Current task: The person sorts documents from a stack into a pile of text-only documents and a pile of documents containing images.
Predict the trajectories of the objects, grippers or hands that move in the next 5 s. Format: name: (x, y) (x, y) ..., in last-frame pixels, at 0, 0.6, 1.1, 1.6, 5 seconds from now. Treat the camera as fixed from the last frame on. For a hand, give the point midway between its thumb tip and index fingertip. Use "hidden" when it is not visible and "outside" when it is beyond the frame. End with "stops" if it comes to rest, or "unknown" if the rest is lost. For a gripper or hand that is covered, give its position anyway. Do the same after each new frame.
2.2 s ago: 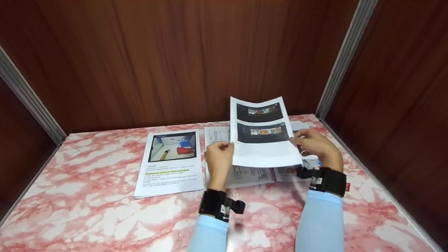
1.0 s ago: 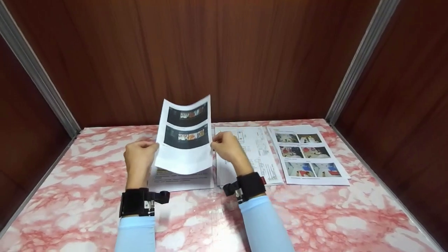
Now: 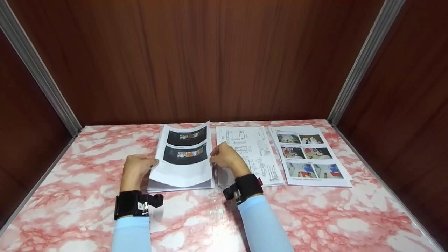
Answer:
left hand: (159, 159) (155, 170) (154, 168) (157, 166) (297, 166)

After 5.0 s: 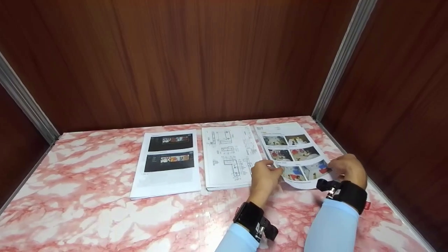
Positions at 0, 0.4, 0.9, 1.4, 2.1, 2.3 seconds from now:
sheet with six color photos: (293, 155) (293, 154) (284, 150) (263, 146) (244, 147) (238, 148)
left hand: (282, 163) (280, 161) (274, 160) (249, 153) (227, 152) (221, 153)

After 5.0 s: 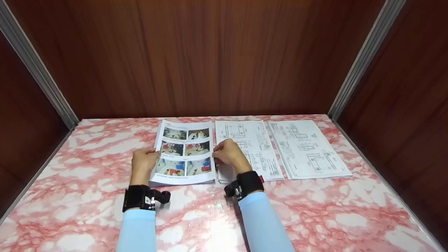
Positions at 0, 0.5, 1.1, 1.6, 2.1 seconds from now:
left hand: (162, 149) (159, 149) (154, 152) (154, 153) (155, 143)
right hand: (217, 151) (218, 151) (217, 149) (215, 150) (219, 142)

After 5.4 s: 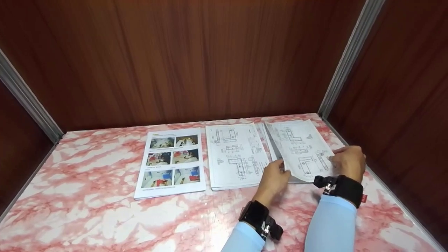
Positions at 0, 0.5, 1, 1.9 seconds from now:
off-white technical drawing document: hidden (303, 151) (306, 143) (289, 137)

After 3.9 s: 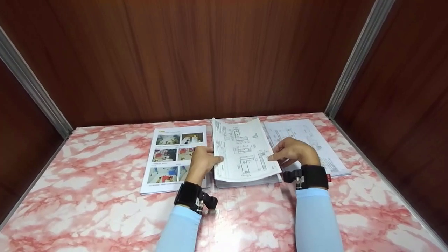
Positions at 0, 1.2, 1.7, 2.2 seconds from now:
left hand: (224, 153) (219, 156) (219, 154) (227, 138)
right hand: (276, 157) (276, 154) (276, 153) (306, 131)

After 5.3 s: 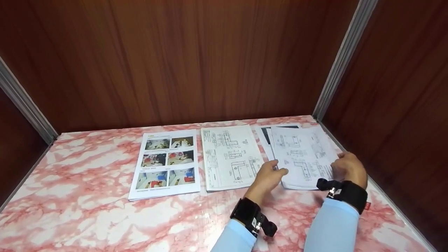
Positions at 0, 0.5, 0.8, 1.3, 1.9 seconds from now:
white technical drawing document: (305, 155) (303, 157) (303, 156) (308, 145) (278, 131)
left hand: (286, 163) (287, 163) (287, 163) (283, 157) (261, 145)

